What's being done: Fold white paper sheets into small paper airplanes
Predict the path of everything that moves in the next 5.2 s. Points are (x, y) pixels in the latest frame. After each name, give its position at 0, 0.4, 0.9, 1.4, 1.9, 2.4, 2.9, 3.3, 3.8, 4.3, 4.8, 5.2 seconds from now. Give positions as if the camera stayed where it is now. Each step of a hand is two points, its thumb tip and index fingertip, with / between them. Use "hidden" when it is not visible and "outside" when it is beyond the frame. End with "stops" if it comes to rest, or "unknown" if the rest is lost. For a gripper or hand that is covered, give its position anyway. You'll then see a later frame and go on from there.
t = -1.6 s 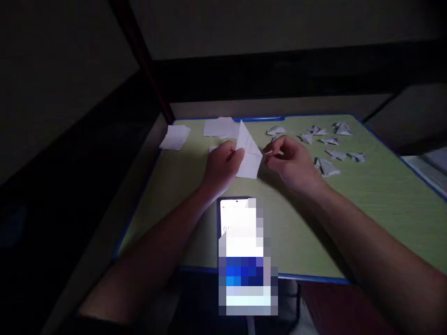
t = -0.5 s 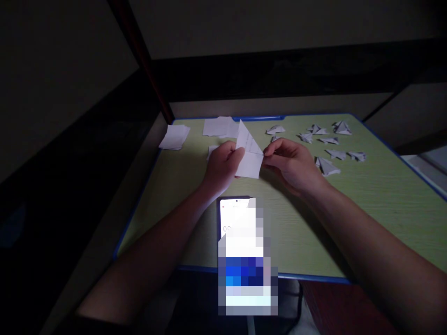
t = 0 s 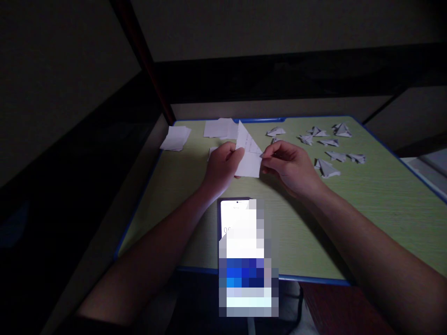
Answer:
right hand: (260, 161)/(266, 158) (257, 153)/(261, 160) (259, 150)/(263, 161) (260, 153)/(264, 154) (248, 172)/(249, 146) (249, 177)/(244, 148) (252, 173)/(246, 152) (253, 167)/(250, 156) (258, 165)/(253, 156) (254, 162)/(253, 156) (255, 158)/(257, 156) (264, 149)/(257, 153)

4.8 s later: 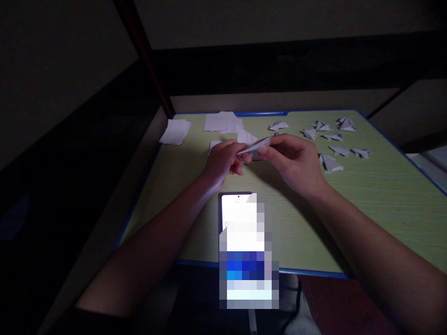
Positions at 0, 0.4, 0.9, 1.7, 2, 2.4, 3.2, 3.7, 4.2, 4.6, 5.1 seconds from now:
partly folded white paper sheet: (250, 145) (252, 151) (257, 157) (258, 166) (257, 169) (241, 166) (237, 166) (236, 167) (238, 166) (239, 157) (253, 163)
left hand: (248, 144)/(244, 152) (248, 146)/(238, 154) (255, 151)/(250, 162) (256, 147)/(250, 159) (250, 144)/(244, 156) (232, 136)/(234, 145) (236, 133)/(235, 144) (233, 135)/(235, 142) (239, 134)/(241, 141) (240, 134)/(239, 144) (252, 145)/(247, 155)
right hand: (257, 150)/(259, 149) (267, 141)/(259, 146) (262, 145)/(262, 149) (260, 154)/(264, 161) (259, 153)/(261, 160) (282, 242)/(265, 234) (273, 281)/(253, 274) unknown

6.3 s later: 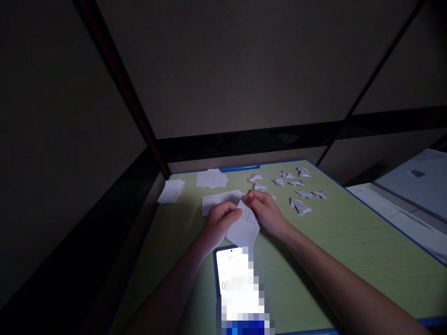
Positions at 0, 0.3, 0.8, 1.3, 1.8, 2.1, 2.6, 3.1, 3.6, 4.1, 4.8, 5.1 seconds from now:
partly folded white paper sheet: (244, 224) (244, 226) (246, 229) (247, 230) (248, 232) (248, 231) (246, 231) (244, 229) (244, 228) (241, 223) stops
left hand: (243, 210)/(238, 219) (244, 211)/(240, 219) (247, 214)/(241, 222) (249, 216)/(242, 224) (250, 218)/(243, 225) (250, 218)/(243, 226) (248, 217)/(240, 224) (245, 215)/(237, 223) (245, 214)/(238, 222) (240, 210)/(233, 218) stops

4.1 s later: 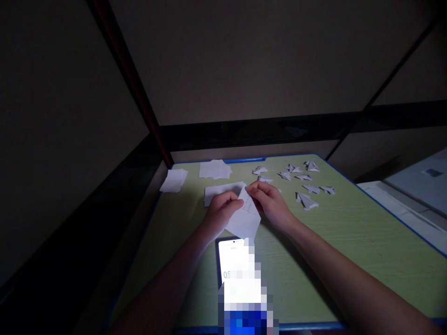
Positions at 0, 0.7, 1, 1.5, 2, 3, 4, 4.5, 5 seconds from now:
left hand: (244, 201)/(237, 209) (244, 200)/(237, 209) (244, 201)/(236, 209) (245, 202)/(238, 209) (249, 204)/(240, 211) (251, 208)/(243, 215) stops
right hand: (246, 189)/(251, 199) (248, 192)/(250, 200) (247, 193)/(251, 201) (248, 192)/(252, 202) (249, 192)/(255, 201) (252, 193)/(262, 200) stops

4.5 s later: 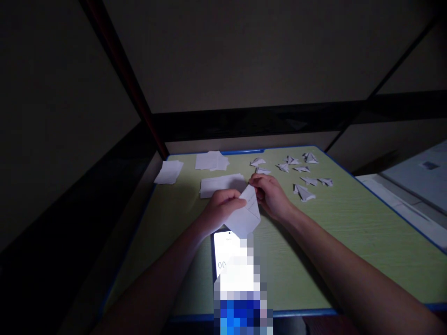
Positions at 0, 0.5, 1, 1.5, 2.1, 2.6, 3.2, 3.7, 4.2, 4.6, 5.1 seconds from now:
partly folded white paper sheet: (246, 211) (245, 211) (245, 211) (244, 209) (238, 196) stops
left hand: (248, 201)/(237, 208) (247, 201)/(238, 207) (247, 200)/(239, 207) (245, 198)/(237, 206) (240, 190)/(236, 198) stops
right hand: (250, 184)/(258, 191) (250, 183)/(256, 190) (250, 182)/(254, 188) (248, 177)/(256, 188) (240, 184)/(248, 194) (242, 187)/(250, 196) stops

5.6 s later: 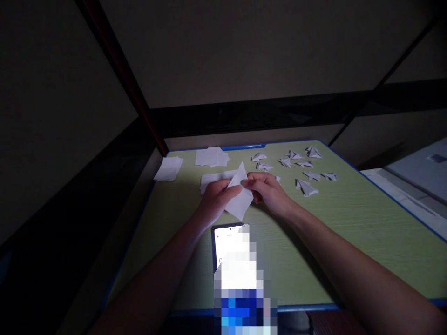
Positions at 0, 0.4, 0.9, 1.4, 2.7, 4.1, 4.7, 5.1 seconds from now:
partly folded white paper sheet: (240, 192) (240, 194) (241, 194) (241, 196) (244, 198) (246, 200) stops
left hand: (242, 188)/(240, 195) (243, 188)/(240, 195) (243, 189)/(240, 196) (244, 189)/(240, 196) (247, 192)/(242, 199) (250, 196)/(242, 204) stops
right hand: (242, 183)/(253, 195) (242, 184)/(254, 194) (242, 183)/(254, 194) (243, 183)/(254, 193) (246, 181)/(256, 190) (250, 178)/(257, 186) (252, 177)/(258, 186) (256, 173)/(261, 181)

